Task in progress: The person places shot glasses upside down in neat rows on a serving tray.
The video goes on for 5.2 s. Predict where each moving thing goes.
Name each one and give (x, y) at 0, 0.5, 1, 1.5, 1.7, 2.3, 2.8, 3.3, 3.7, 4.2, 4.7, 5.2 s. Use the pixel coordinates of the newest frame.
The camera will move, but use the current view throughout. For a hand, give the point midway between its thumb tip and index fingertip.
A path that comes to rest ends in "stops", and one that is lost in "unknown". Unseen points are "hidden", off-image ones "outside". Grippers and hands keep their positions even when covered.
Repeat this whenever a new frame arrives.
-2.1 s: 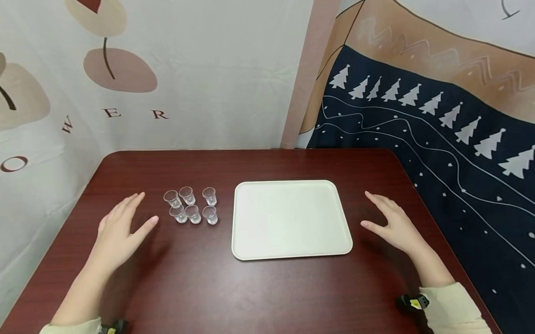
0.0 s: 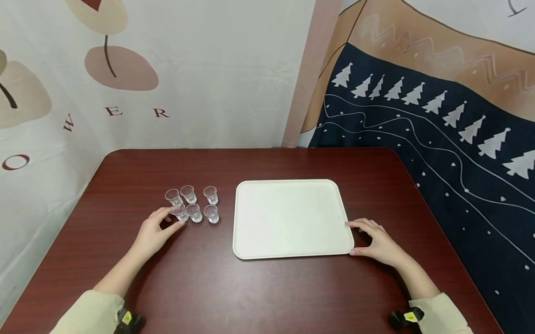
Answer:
clear shot glass: (180, 212) (179, 213) (177, 215) (160, 220) (154, 220) (172, 219) (214, 205) (246, 199) (263, 198) (279, 196) (295, 195) (310, 198)
left hand: (173, 216) (174, 215) (171, 219) (154, 226) (149, 226) (167, 226) (207, 212) (237, 207) (253, 204) (271, 198) (288, 194) (306, 193)

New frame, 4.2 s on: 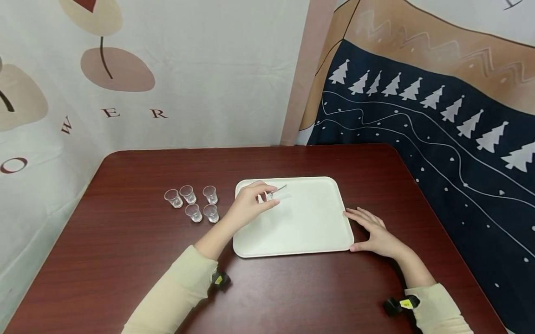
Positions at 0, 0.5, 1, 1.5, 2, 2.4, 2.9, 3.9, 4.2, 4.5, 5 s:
clear shot glass: (278, 194) (294, 193) (309, 196) (323, 196) (331, 198) (333, 198) stops
left hand: (270, 197) (287, 192) (305, 191) (320, 192) (329, 195) (331, 194) (332, 197) (301, 195) (271, 201) (238, 205) (190, 206)

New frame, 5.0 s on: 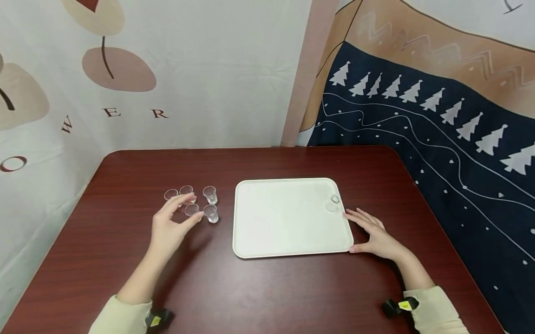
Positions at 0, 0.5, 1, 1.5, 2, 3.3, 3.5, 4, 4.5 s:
clear shot glass: (192, 212) (192, 212) (194, 213) (190, 214) (182, 216) (260, 196) (264, 197) (286, 199) (310, 201)
left hand: (190, 207) (179, 212) (187, 217) (185, 220) (174, 221) (247, 197) (255, 194) (283, 194) (309, 196)

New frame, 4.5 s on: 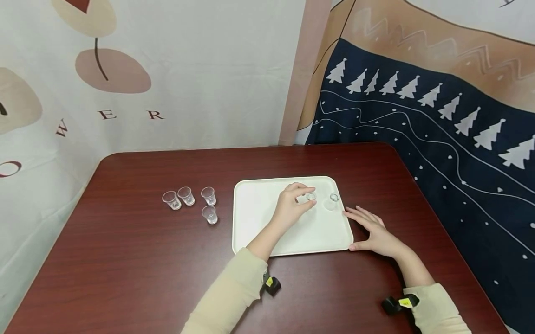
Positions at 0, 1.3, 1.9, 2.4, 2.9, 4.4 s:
left hand: (308, 195) (313, 197) (282, 203) (239, 214) (202, 212) (204, 220)

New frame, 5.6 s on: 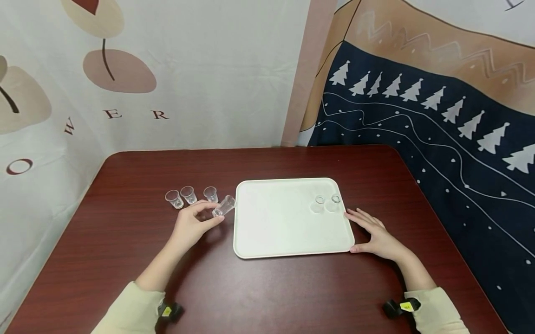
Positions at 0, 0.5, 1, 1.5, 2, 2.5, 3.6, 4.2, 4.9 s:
clear shot glass: (224, 207) (246, 200) (269, 196) (291, 200) (301, 202) stops
left hand: (214, 213) (236, 202) (261, 192) (288, 195) (298, 200) (295, 200) (213, 190) (201, 190) (205, 198)

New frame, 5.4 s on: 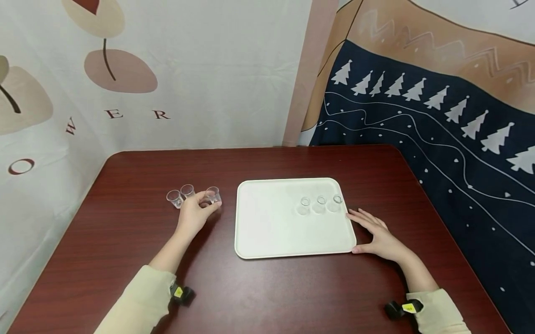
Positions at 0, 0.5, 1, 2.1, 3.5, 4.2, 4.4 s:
clear shot glass: (214, 196) (234, 195) (255, 198) (286, 204) stops
left hand: (210, 199) (228, 198) (248, 195) (283, 201) (211, 199) (162, 195) (164, 199)

